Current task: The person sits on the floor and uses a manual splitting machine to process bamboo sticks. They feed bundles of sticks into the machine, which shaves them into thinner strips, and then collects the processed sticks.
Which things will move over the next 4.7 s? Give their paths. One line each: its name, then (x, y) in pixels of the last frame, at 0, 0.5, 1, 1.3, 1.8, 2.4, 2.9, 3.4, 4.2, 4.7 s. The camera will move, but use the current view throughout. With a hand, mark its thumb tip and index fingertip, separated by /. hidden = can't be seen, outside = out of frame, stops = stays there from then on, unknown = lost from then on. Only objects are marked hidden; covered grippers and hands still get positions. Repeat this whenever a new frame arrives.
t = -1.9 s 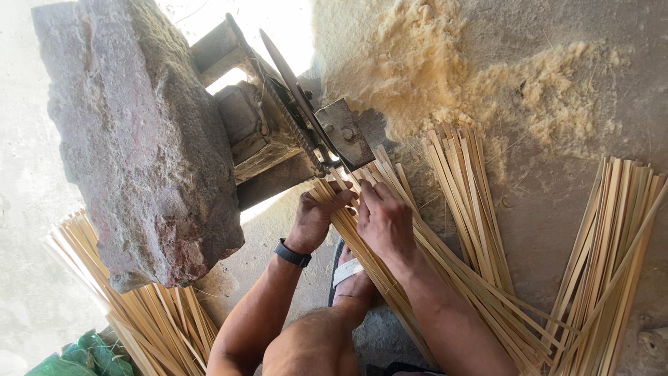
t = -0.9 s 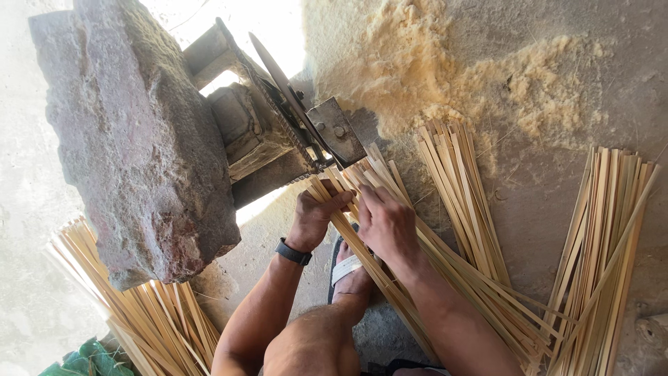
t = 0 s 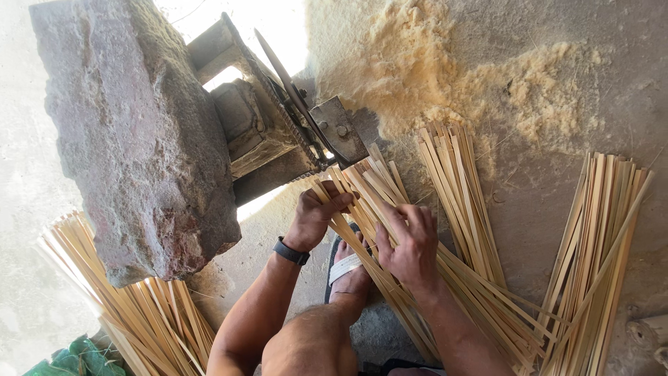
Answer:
small bunch of bamboo sticks: (376, 266) (372, 266) (364, 256) (365, 261) (369, 260) (368, 265) (365, 262) (365, 269) (367, 268) (371, 264)
left hand: (348, 198)/(350, 197) (339, 188)/(347, 179) (338, 187)/(345, 179) (337, 189)/(344, 182) (350, 225)/(351, 210) (343, 200)/(346, 203) (344, 193)/(345, 196) (323, 195)/(332, 190) (339, 214)/(346, 191) (343, 205)/(343, 193)
right hand: (380, 221)/(385, 206) (352, 192)/(356, 180) (385, 250)/(396, 230) (386, 267)/(386, 257) (383, 260)/(384, 255) (396, 242)/(392, 223) (404, 244)/(403, 225) (371, 209)/(372, 196) (373, 212)/(372, 198) (376, 226)/(382, 208)

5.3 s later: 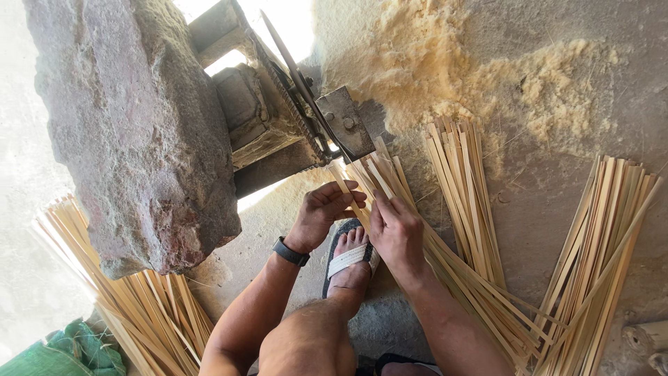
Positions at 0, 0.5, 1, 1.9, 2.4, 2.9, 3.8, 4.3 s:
thick bundle of bamboo strips: (444, 263) (444, 263) (444, 263) (485, 247) (518, 269) (531, 304) (589, 368) (561, 370)
left hand: (347, 196)/(357, 184) (348, 193)/(353, 186) (346, 192)/(352, 184) (405, 251)/(403, 240) (449, 269)/(511, 238) (431, 276)/(461, 257) (456, 274)/(494, 261) (442, 276)/(479, 270)
right hand: (376, 203)/(377, 191) (385, 222)/(392, 207) (360, 188)/(363, 172) (444, 250)/(469, 222) (406, 278)/(399, 286) (469, 296)/(449, 268) (500, 302)/(485, 263) (484, 294)/(478, 272)

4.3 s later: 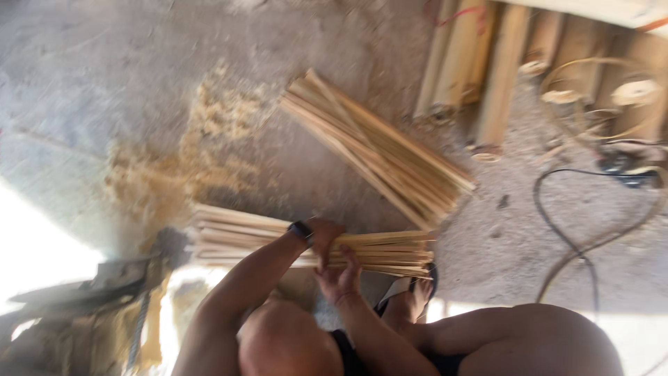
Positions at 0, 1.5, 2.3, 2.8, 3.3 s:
thick bundle of bamboo strips: (313, 245) (154, 252) (175, 213) outside outside
left hand: (323, 272)/(344, 236) (226, 246)/(213, 215) (217, 302)/(164, 244) outside outside
right hand: (342, 247)/(333, 241) (205, 254)/(209, 199) (171, 244)/(161, 244) outside outside

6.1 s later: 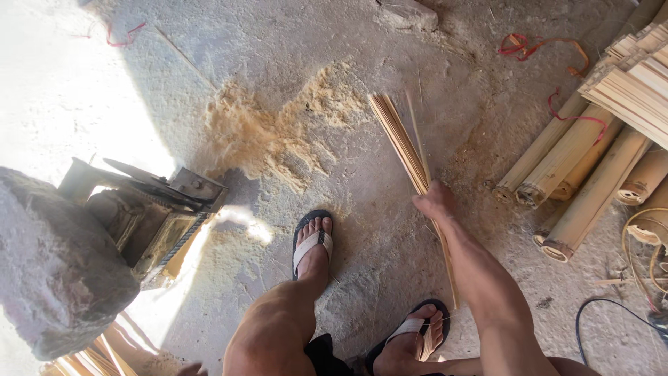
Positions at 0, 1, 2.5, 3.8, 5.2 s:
bundle of bamboo sticks: (423, 183) (271, 225) (257, 275) (269, 267) (269, 269)
single bamboo strip: hidden hidden hidden (309, 253) (326, 243)
left hand: (217, 346)/(192, 333) (287, 252)/(277, 225) (232, 241)/(239, 237) (243, 237)/(245, 233) (244, 238)/(247, 235)
right hand: (418, 198)/(426, 192) (289, 239)/(299, 215) (262, 257)/(264, 254) (257, 229)/(257, 223) (250, 232)/(252, 224)

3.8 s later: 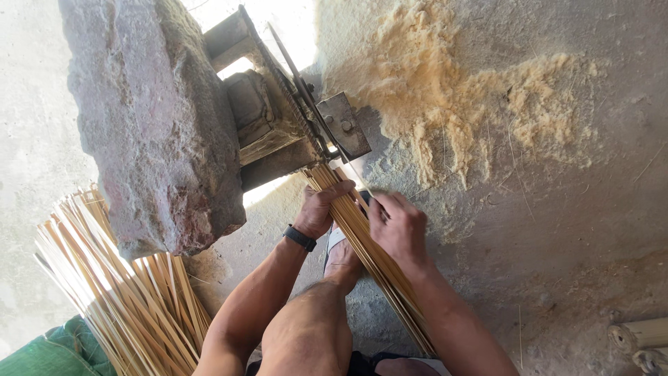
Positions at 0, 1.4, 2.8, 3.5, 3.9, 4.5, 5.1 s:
single bamboo strip: (412, 261) (439, 265) stops
right hand: (373, 197)/(374, 188) (357, 188)/(362, 179) (376, 211)/(377, 201) (374, 213)/(380, 199) (358, 187)/(361, 176) (379, 208)/(380, 198) (366, 195)/(367, 183)

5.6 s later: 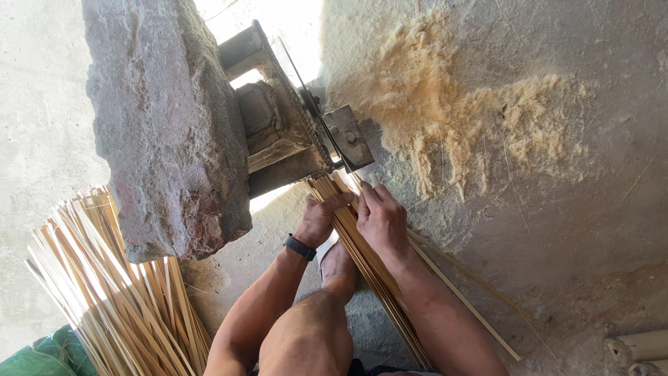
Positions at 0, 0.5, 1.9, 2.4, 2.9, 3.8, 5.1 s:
right hand: (360, 195)/(364, 185) (372, 218)/(375, 206) (373, 203)/(376, 194) (372, 225)/(373, 220) (375, 221)/(374, 214) (376, 226)/(378, 214) (371, 227)/(374, 219)

